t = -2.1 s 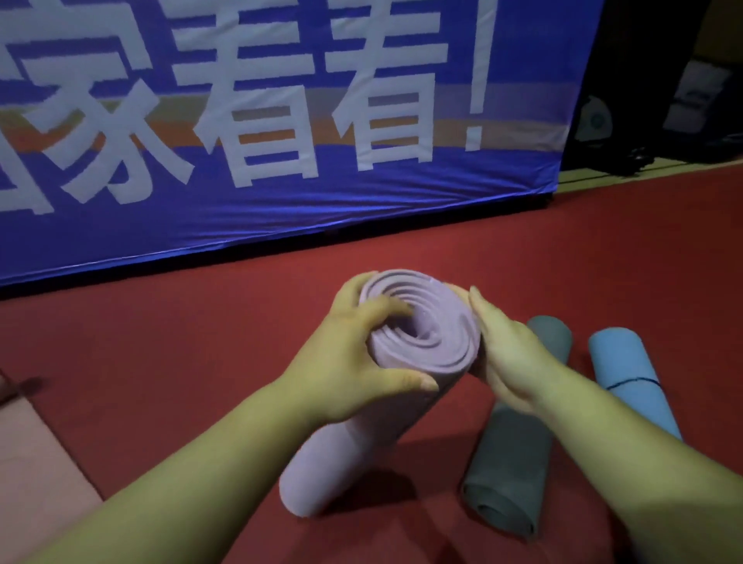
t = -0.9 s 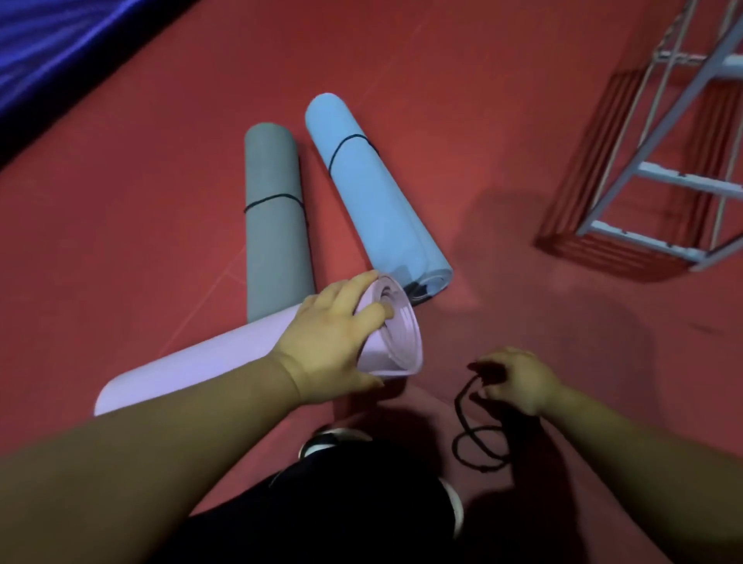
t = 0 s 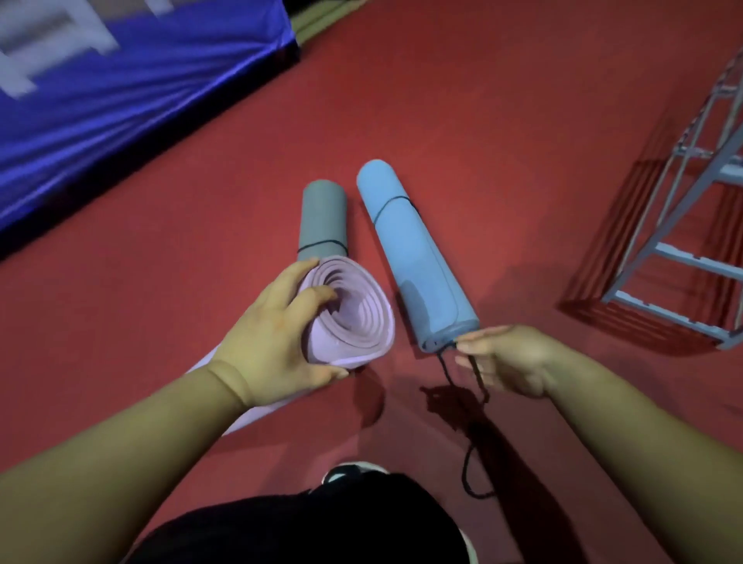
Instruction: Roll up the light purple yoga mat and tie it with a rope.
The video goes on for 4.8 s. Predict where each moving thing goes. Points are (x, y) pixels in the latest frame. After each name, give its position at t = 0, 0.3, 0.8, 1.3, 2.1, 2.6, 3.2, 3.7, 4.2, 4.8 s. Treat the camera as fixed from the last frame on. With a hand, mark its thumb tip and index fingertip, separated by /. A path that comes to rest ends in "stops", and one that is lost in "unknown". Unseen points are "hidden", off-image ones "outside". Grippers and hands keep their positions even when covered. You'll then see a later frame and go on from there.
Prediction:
light purple yoga mat: (316, 351) (110, 392) outside outside outside outside outside outside outside (55, 454)
black rope loop: (467, 374) (254, 274) outside outside outside outside outside outside outside (57, 433)
left hand: (347, 372)/(333, 295) (125, 420)/(45, 331) outside outside outside outside outside outside outside (22, 476)/outside
right hand: (457, 349)/(454, 341) (226, 258)/(216, 239) outside outside outside outside outside outside outside (32, 395)/(33, 400)

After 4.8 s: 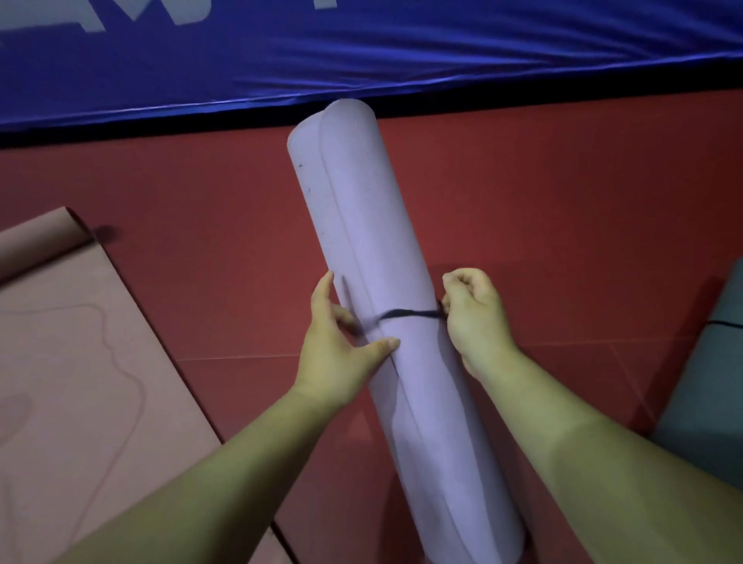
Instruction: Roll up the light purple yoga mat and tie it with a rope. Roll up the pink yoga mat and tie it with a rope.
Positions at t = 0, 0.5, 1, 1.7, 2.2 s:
light purple yoga mat: (406, 337) (422, 358) (459, 350) stops
black rope loop: (406, 313) (408, 295) (431, 298) stops
pink yoga mat: (81, 395) (81, 395) (81, 395) outside outside
left hand: (395, 343)/(330, 271) (436, 416)/(396, 355) (285, 497)/(272, 452) outside outside
right hand: (446, 272)/(442, 277) (480, 397)/(481, 374) (350, 560)/(348, 525) outside outside

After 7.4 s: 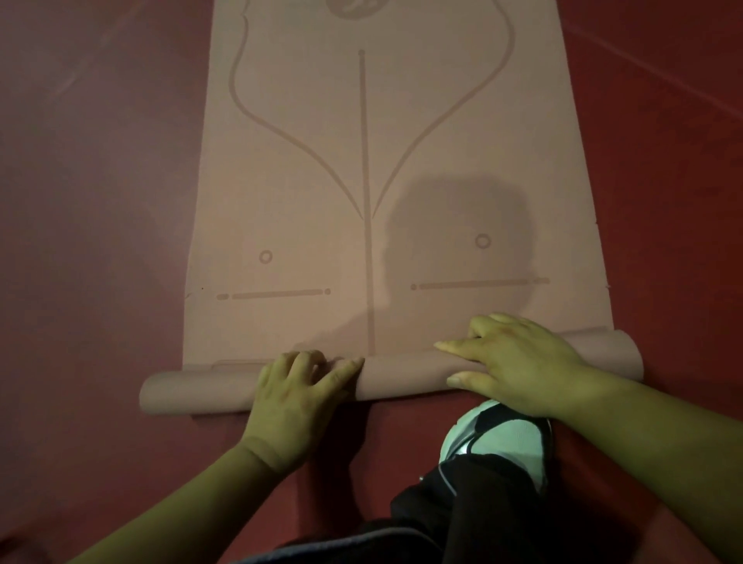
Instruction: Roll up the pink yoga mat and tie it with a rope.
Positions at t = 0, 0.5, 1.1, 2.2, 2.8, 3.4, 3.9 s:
pink yoga mat: hidden (380, 226) (428, 202) (445, 215) (443, 209) (444, 198) (444, 193)

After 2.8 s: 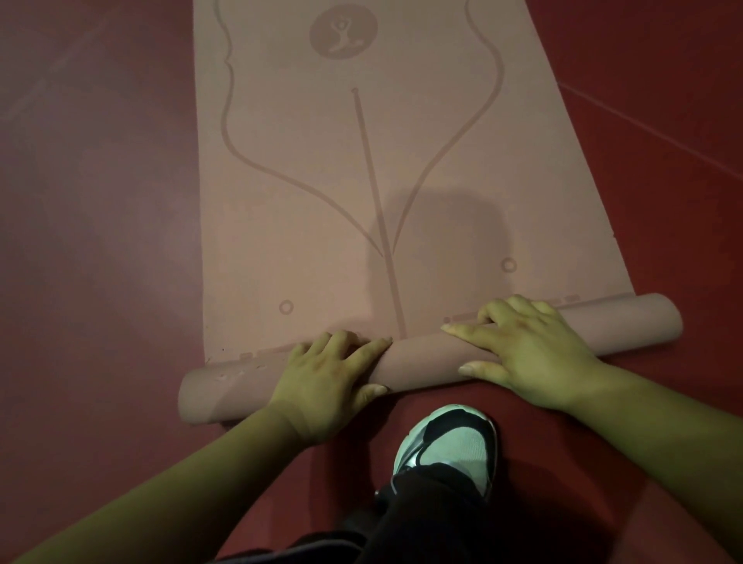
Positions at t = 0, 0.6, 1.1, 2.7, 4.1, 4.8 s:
pink yoga mat: (385, 227) (385, 217) (385, 211) (376, 218) (374, 198) (373, 178)
left hand: (385, 383)/(381, 335) (382, 372)/(383, 325) (376, 364)/(376, 318) (356, 370)/(349, 329) (354, 352)/(357, 307) (354, 349)/(355, 297)
right hand: (463, 365)/(453, 328) (465, 367)/(451, 322) (467, 359)/(451, 312) (444, 374)/(423, 332) (446, 348)/(432, 300) (446, 341)/(427, 285)

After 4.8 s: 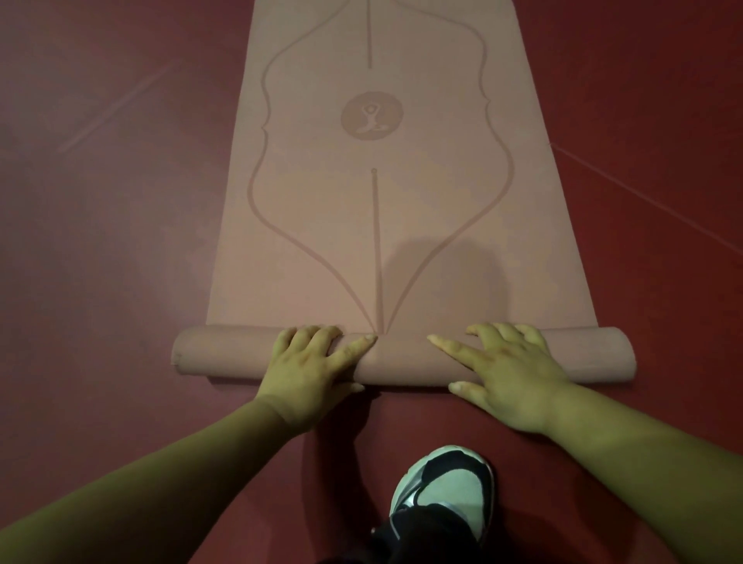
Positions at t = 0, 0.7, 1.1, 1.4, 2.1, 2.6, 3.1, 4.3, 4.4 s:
pink yoga mat: (389, 227) (410, 266) (414, 265) (417, 261) (418, 254) (415, 244) (417, 240) (419, 229) (419, 229)
left hand: (361, 383)/(364, 333) (387, 442)/(388, 386) (389, 438)/(389, 379) (374, 445)/(382, 380) (373, 425)/(371, 365) (377, 401)/(376, 346) (376, 393)/(373, 343) (378, 384)/(374, 322) (378, 387)/(373, 325)
right hand: (449, 382)/(433, 327) (486, 447)/(460, 387) (477, 443)/(465, 396) (475, 428)/(460, 374) (473, 412)/(461, 358) (477, 412)/(472, 370) (477, 405)/(475, 358) (475, 372)/(472, 323) (474, 366)/(472, 316)

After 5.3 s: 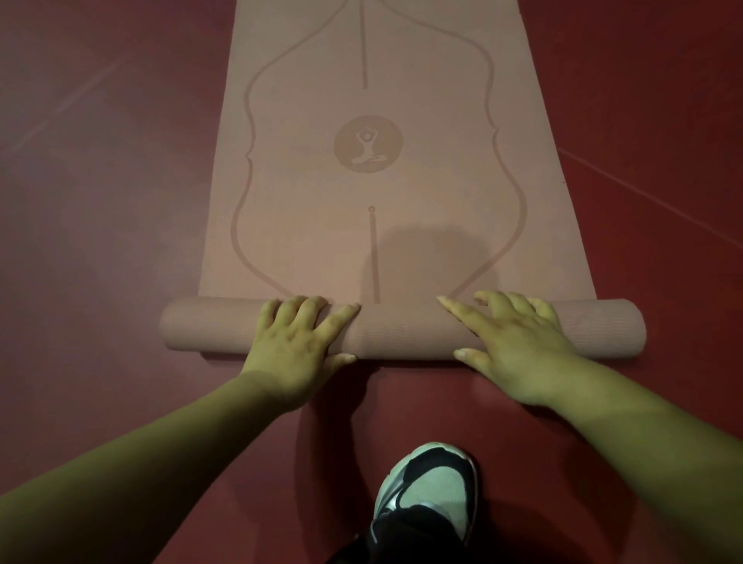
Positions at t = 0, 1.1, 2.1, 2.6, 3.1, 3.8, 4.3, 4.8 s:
pink yoga mat: (385, 209) (387, 222) (413, 262) (412, 259) (412, 254) (412, 247) (413, 244) (412, 240)
left hand: (351, 355)/(345, 305) (351, 365)/(349, 313) (384, 429)/(376, 361) (382, 416)/(380, 351) (382, 404)/(380, 343) (380, 394)/(382, 333) (375, 386)/(376, 327) (377, 377)/(380, 317)
right hand: (454, 346)/(445, 287) (457, 366)/(440, 305) (470, 424)/(469, 381) (473, 418)/(481, 386) (468, 405)/(471, 347) (461, 401)/(474, 344) (463, 376)/(474, 321) (459, 377)/(479, 336)

